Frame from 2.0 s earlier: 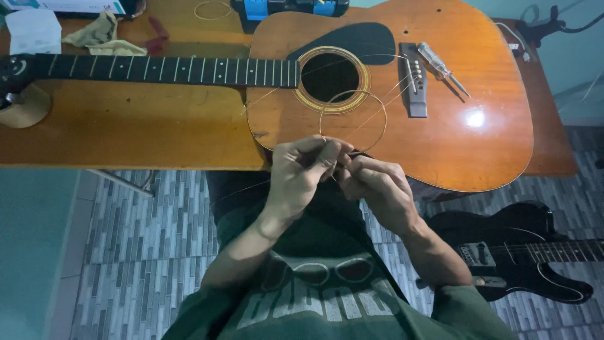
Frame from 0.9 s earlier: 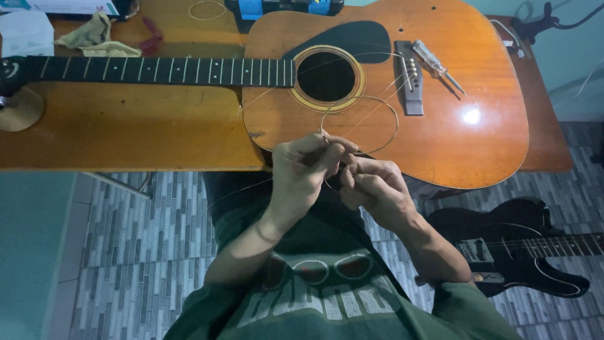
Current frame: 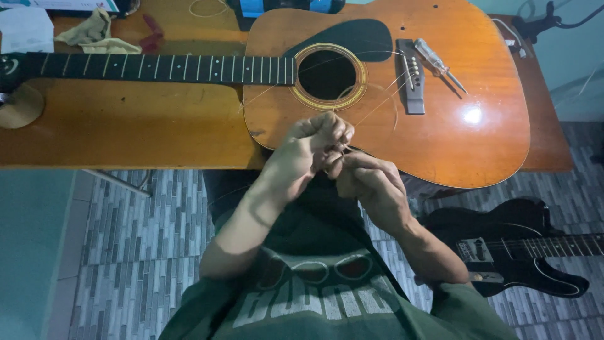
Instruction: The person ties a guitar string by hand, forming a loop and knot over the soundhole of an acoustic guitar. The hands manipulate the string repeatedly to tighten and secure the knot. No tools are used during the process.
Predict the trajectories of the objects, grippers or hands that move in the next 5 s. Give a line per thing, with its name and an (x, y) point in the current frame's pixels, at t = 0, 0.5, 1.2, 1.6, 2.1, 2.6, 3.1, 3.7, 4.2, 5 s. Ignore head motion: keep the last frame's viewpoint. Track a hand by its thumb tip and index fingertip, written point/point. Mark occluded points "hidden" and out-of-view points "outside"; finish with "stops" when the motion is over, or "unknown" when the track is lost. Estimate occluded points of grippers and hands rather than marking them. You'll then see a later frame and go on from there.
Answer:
coiled bronze guitar string: (364, 121) (363, 130) (366, 145) (359, 98) (356, 97) (351, 96) (347, 93) (349, 97) (355, 101) (362, 108)
left hand: (338, 117)/(339, 139) (354, 127)/(343, 138) (361, 128)/(349, 152) (339, 102)/(351, 117) (329, 92)/(344, 104) (333, 101)/(349, 109) (335, 112)/(350, 116) (333, 125)/(347, 134) (335, 127)/(348, 140) (335, 128)/(347, 141)
right hand: (357, 172)/(332, 174) (358, 167)/(338, 171) (355, 167)/(347, 170) (385, 147)/(336, 146) (379, 156)/(329, 145) (357, 163)/(333, 149) (348, 143)/(356, 139) (369, 148)/(366, 153) (358, 152)/(363, 155) (364, 164)/(363, 160)

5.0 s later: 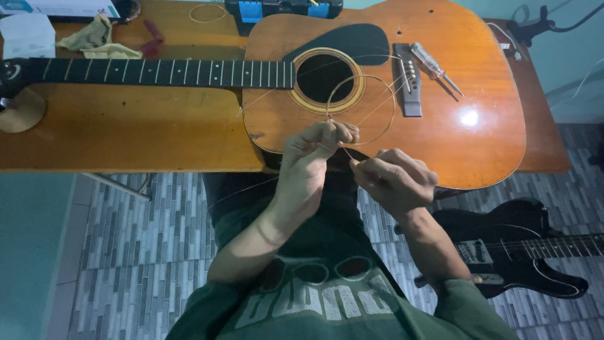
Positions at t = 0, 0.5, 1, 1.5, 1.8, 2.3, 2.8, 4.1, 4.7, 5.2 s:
coiled bronze guitar string: (361, 110) (358, 112) (346, 112) (330, 106) (317, 128) (317, 169) (321, 172) (339, 165) (341, 179) (341, 176)
left hand: (334, 131)/(346, 143) (331, 132)/(342, 148) (321, 127)/(341, 138) (337, 131)/(337, 153) (351, 176)/(332, 159) (315, 144)/(327, 159) (326, 139)/(334, 153) (341, 158)/(341, 165) (335, 152)/(346, 156) (330, 151)/(343, 150)
right hand: (363, 166)/(362, 162) (357, 163)/(362, 163) (359, 159)/(360, 158) (370, 145)/(374, 150) (367, 151)/(374, 168) (351, 152)/(346, 156) (352, 153)/(354, 151) (361, 149)/(346, 149) (360, 146)/(351, 147) (376, 134)/(372, 125)

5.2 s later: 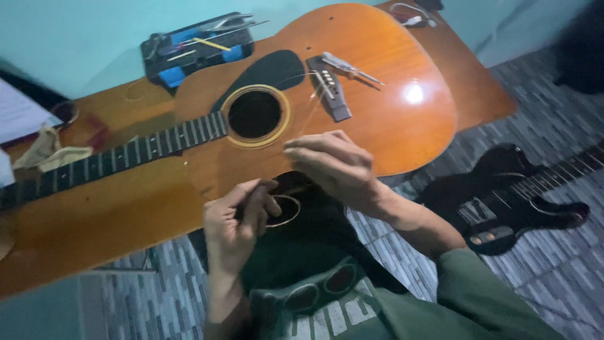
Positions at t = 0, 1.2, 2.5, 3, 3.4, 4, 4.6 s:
coiled bronze guitar string: (281, 210) (288, 211) (288, 205) (289, 198) (288, 195) (299, 187) (299, 187)
left hand: (263, 191)/(276, 185) (259, 203)/(281, 176) (270, 196)/(281, 178) (269, 184)/(276, 179) (271, 193)/(286, 200) (276, 195)/(289, 198) (267, 192)/(283, 185)
right hand: (292, 164)/(286, 158) (324, 156)/(307, 139) (293, 194)/(277, 178) (299, 180)/(293, 174) (301, 177)/(287, 169) (301, 186)/(293, 189) (321, 185)/(310, 146)

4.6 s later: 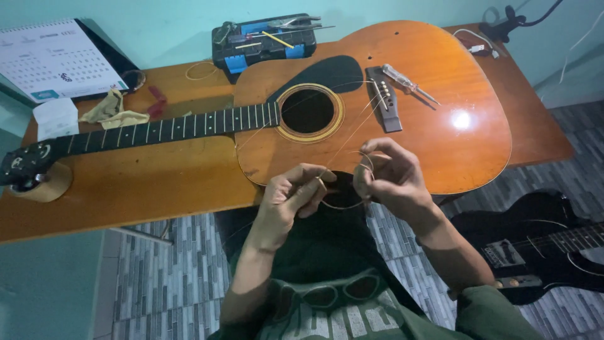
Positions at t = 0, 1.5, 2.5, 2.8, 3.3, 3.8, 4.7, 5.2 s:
coiled bronze guitar string: (345, 184) (336, 177) (322, 178) (305, 150) (299, 141) (298, 145) (309, 147) (328, 189)
left hand: (316, 183)/(333, 178) (336, 195)/(336, 158) (315, 175)/(277, 120) (324, 187)/(330, 188) (329, 175)/(335, 163) (322, 166)/(344, 141) (339, 173)/(344, 145) (321, 174)/(303, 123)
right hand: (366, 187)/(362, 148) (380, 170)/(363, 161) (351, 163)/(346, 150) (341, 164)/(340, 158) (340, 162)/(337, 169) (337, 168)/(340, 167) (341, 158)/(340, 158) (342, 165)/(346, 136)

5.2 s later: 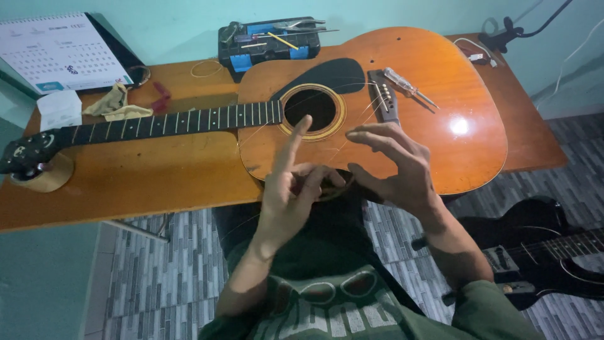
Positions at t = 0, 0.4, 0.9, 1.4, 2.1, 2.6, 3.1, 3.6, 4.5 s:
coiled bronze guitar string: (330, 185) (330, 194) (334, 212) (327, 194) (331, 187) (332, 184) (331, 178) (331, 172) (341, 187)
left hand: (324, 171)/(308, 120) (318, 173)/(312, 126) (329, 186)/(326, 132) (322, 169)/(315, 138) (320, 169)/(320, 137) (323, 169)/(326, 147) (326, 174)/(335, 160) (312, 165)/(305, 147) (340, 177)/(301, 122)
right hand: (344, 163)/(349, 135) (341, 174)/(336, 168) (357, 195)/(338, 198) (350, 171)/(339, 174) (344, 166)/(343, 162) (345, 167)/(340, 162) (340, 165)/(342, 153) (350, 154)/(350, 140) (344, 155)/(340, 148)

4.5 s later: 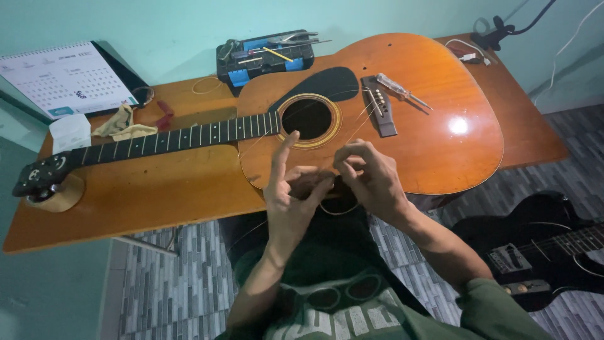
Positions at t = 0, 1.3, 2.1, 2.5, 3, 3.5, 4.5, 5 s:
coiled bronze guitar string: (338, 192) (324, 203) (326, 188) (326, 185) (322, 194) (323, 197) (323, 192) (338, 185)
left hand: (336, 182)/(295, 132) (321, 181)/(292, 141) (318, 181)/(331, 168) (309, 173)/(320, 175) (316, 187)/(322, 192) (312, 173)/(315, 177) (310, 177)/(315, 170) (340, 200)/(345, 190)
right hand: (340, 161)/(335, 154) (336, 179)/(333, 161) (338, 172)/(330, 169) (336, 170)/(331, 168) (346, 182)/(336, 189) (335, 184)/(344, 189) (335, 183)/(327, 162) (340, 184)/(344, 199)

